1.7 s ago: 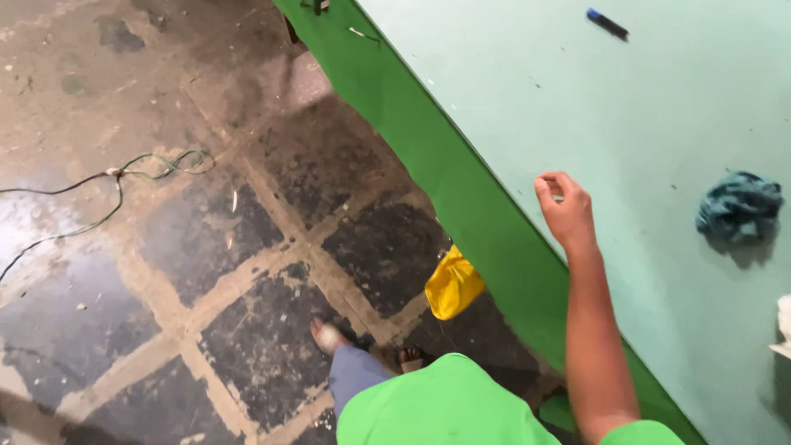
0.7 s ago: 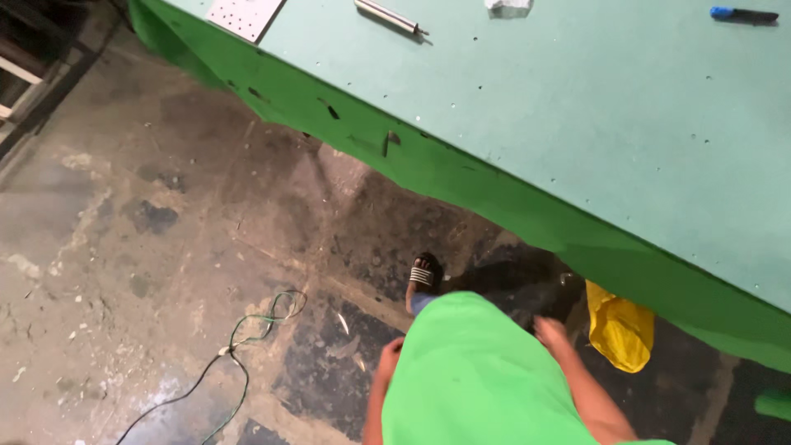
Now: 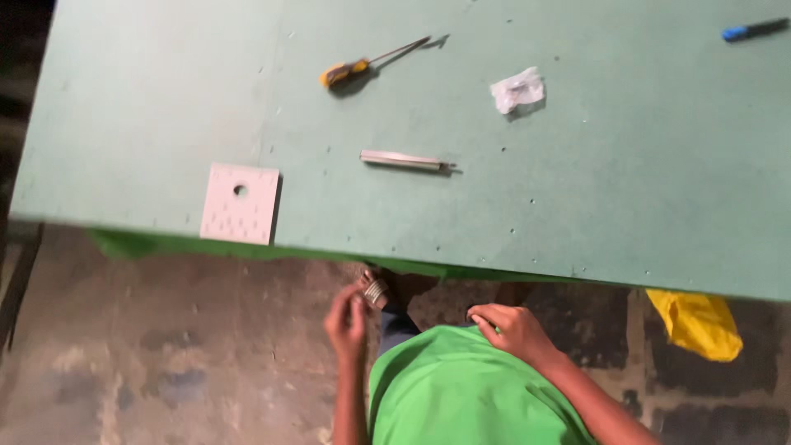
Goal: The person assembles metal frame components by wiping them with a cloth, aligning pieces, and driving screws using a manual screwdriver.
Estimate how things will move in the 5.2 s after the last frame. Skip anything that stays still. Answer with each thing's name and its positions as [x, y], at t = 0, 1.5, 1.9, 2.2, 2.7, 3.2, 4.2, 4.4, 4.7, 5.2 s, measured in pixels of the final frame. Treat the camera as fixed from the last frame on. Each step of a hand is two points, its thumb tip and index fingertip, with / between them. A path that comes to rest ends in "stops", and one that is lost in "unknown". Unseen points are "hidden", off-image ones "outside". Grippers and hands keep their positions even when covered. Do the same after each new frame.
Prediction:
yellow and black screwdriver: [367, 64] [403, 17] [399, 20] [400, 15] [394, 7] [389, 4] [387, 56] stops
silver cylindrical metal tool: [405, 161] [435, 45] [430, 45] [431, 39] [426, 30] [424, 28] [409, 66] stops
pink cloth: hidden outside outside outside outside outside [515, 215] [476, 236] outside outside
long copper-coloured metal profile: hidden outside outside outside outside outside [513, 121] [512, 152] [513, 176] [428, 178]
long copper-coloured metal profile: hidden outside outside outside outside outside [510, 155] [513, 178] [507, 206] [444, 201]
short copper-coloured metal profile: hidden hidden outside outside outside outside hidden hidden hidden [471, 198]
short copper-coloured metal profile: hidden hidden hidden outside hidden hidden hidden hidden hidden [491, 242]
left hand: [364, 293]/[363, 282] [424, 60]/[415, 49] [420, 60]/[410, 50] [420, 54]/[409, 45] [417, 44]/[406, 36] [415, 41]/[403, 32] [502, 233]/[494, 229] [431, 222]/[438, 221] outside [438, 212]/[436, 204]
right hand: [474, 319]/[470, 312] outside outside outside outside outside [514, 152]/[506, 142] [518, 170]/[504, 160] [513, 194]/[508, 187] [457, 262]/[475, 221]

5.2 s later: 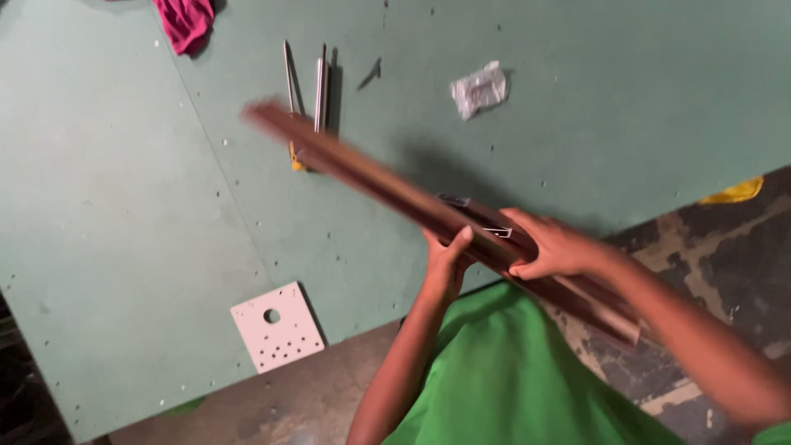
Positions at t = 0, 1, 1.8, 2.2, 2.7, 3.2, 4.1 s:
yellow and black screwdriver: [293, 106] [293, 106] hidden hidden hidden hidden [282, 179]
long copper-coloured metal profile: [433, 216] [451, 259] [434, 238] [451, 268] [492, 269] [494, 271] [512, 265]
long copper-coloured metal profile: [463, 229] [489, 231] [464, 204] stops
short copper-coloured metal profile: [494, 220] [470, 218] [474, 181] stops
short copper-coloured metal profile: [544, 253] [532, 205] [519, 187] stops
left hand: [462, 234]/[450, 212] [422, 253]/[440, 268] [387, 220]/[392, 226] [407, 272]/[418, 271] [454, 278]/[475, 285] [462, 281]/[477, 291] [292, 205]/[291, 214]
right hand: [512, 271]/[503, 210] [489, 245]/[445, 215] [493, 211]/[478, 204] [513, 242]/[511, 243] [562, 245]/[565, 250] [562, 251]/[566, 252] [561, 272]/[563, 270]

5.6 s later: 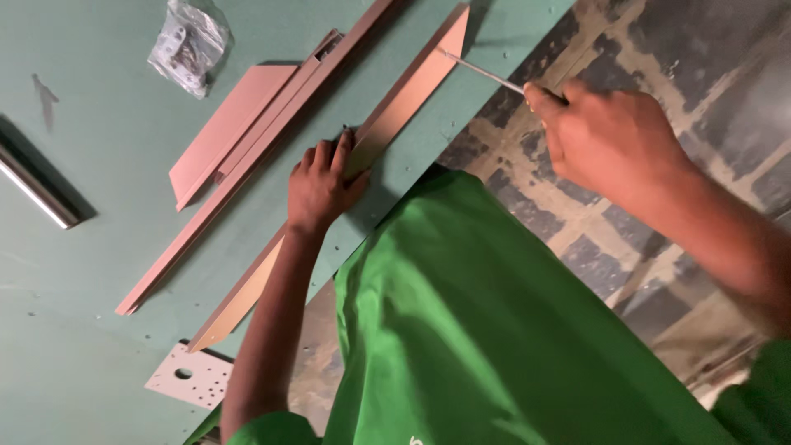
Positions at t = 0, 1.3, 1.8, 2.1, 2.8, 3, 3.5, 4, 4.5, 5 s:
yellow and black screwdriver: [529, 93] [521, 109] [458, 173] [476, 187] [448, 130] [458, 161] [493, 67] [532, 88] [519, 116] [482, 88]
long copper-coloured metal profile: [336, 177] [346, 166] [345, 197] [355, 193] [357, 155] [361, 196] [340, 183] [339, 183] [333, 193] [338, 184]
left hand: [367, 176]/[346, 129] [361, 183]/[344, 140] [327, 226]/[306, 194] [328, 228]/[307, 195] [338, 195]/[326, 160] [351, 184]/[342, 151] [364, 188]/[342, 152] [366, 189]/[345, 150] [359, 199]/[338, 160] [360, 195]/[332, 159]
right hand: [556, 125]/[537, 86] [543, 126]/[518, 114] [475, 203]/[456, 169] [490, 173]/[462, 179] [474, 148]/[446, 126] [451, 152]/[443, 160] [549, 85]/[504, 59] [516, 91]/[502, 88] [509, 103]/[496, 91] [527, 116]/[494, 77]

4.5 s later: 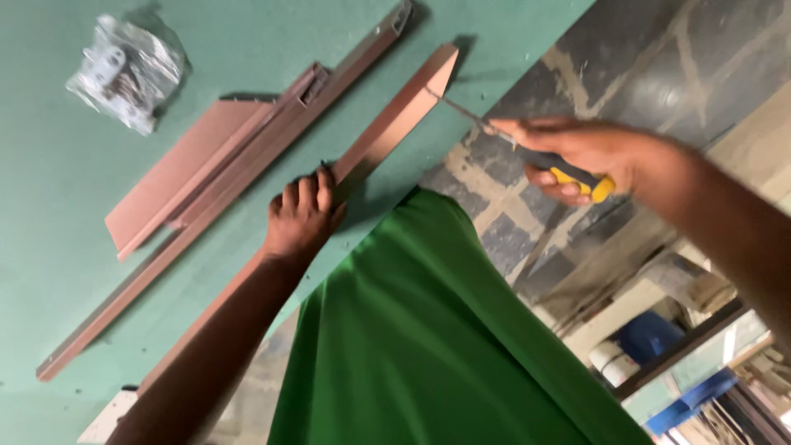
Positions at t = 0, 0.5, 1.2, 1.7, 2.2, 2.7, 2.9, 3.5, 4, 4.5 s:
yellow and black screwdriver: [517, 146] [482, 112] [532, 105] [509, 155] [592, 71] [558, 85] outside [578, 108] [463, 188] [275, 379]
long copper-coloured metal profile: [315, 200] [320, 191] [321, 182] [320, 178] [321, 193] [327, 216] [319, 220] [310, 216] [301, 185] [271, 269]
left hand: [341, 204]/[321, 167] [342, 200]/[315, 165] [348, 151]/[325, 158] [350, 158]/[324, 163] [356, 157]/[329, 164] [375, 160]/[349, 169] [372, 153]/[346, 164] [338, 155]/[320, 157] [197, 355]/[169, 360] [239, 322]/[197, 332]
right hand: [509, 136]/[494, 114] [523, 146]/[494, 101] [556, 131]/[540, 103] [509, 186]/[522, 136] [613, 103]/[606, 60] [546, 99]/[560, 26] [652, 53]/outside [615, 127]/[609, 91] [494, 202]/[477, 177] [302, 384]/[273, 379]

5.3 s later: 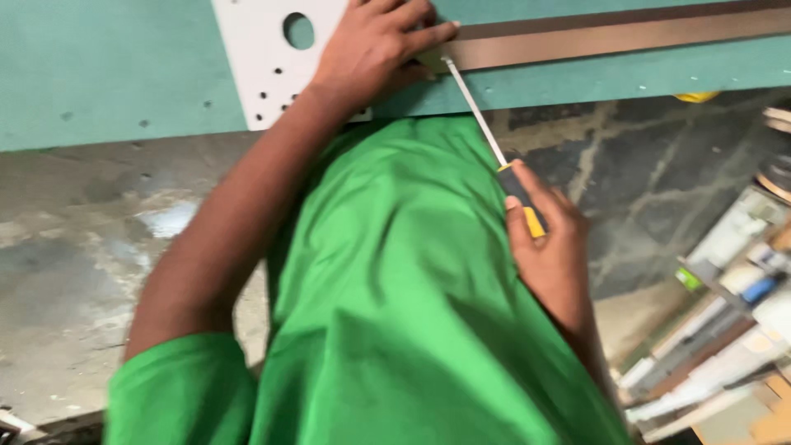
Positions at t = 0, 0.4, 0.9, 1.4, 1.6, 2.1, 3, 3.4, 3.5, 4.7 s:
yellow and black screwdriver: [503, 167] [501, 152] [495, 174] [510, 214] [514, 196] [535, 231] [509, 216] [560, 187] [591, 177] [720, 177]
long copper-coloured metal profile: [593, 37] [535, 12] [513, 19] outside [515, 5] outside [594, 56] [594, 82] [581, 82] [683, 103]
left hand: [422, 73]/[453, 23] [430, 67]/[465, 17] [444, 58]/[473, 34] [449, 73]/[489, 43] [446, 67]/[483, 37] [474, 78]/[495, 58] [506, 71]/[528, 53] [478, 114]/[521, 70] [469, 110]/[516, 67] [562, 124]/[593, 80]
right hand: [515, 199]/[521, 160] [514, 179]/[500, 154] [497, 212]/[508, 168] [533, 218]/[517, 200] [518, 223]/[523, 190] [575, 236]/[525, 240] [527, 223]/[498, 211] [583, 241]/[588, 188] [593, 230]/[604, 199] [717, 156]/[697, 166]

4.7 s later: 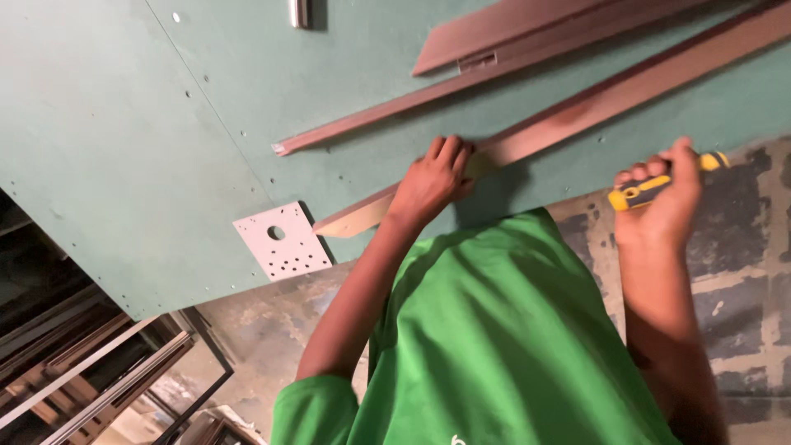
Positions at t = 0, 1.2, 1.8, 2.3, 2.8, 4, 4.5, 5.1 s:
yellow and black screwdriver: [704, 163] [687, 80] [693, 75] [693, 69] [639, 69] [580, 95] [593, 96] [593, 101]
long copper-coloured metal profile: [544, 130] outside outside outside outside hidden hidden hidden
short copper-coloured metal profile: [507, 27] [494, 8] outside [453, 38] [480, 142] [482, 152] [484, 148] [475, 142]
left hand: [469, 181]/[469, 143] [429, 35]/[425, 2] [418, 38]/[416, 26] [377, 71]/[392, 81] [409, 157]/[421, 165] [381, 186]/[422, 160] [391, 171]/[413, 161] [407, 168]/[390, 153]
right hand: [684, 144]/[669, 161] [655, 79]/[651, 87] [662, 76]/[656, 85] [662, 71]/[654, 81] [600, 85]/[622, 43] [555, 100]/[552, 104] [564, 104]/[569, 93] [557, 107]/[580, 81]

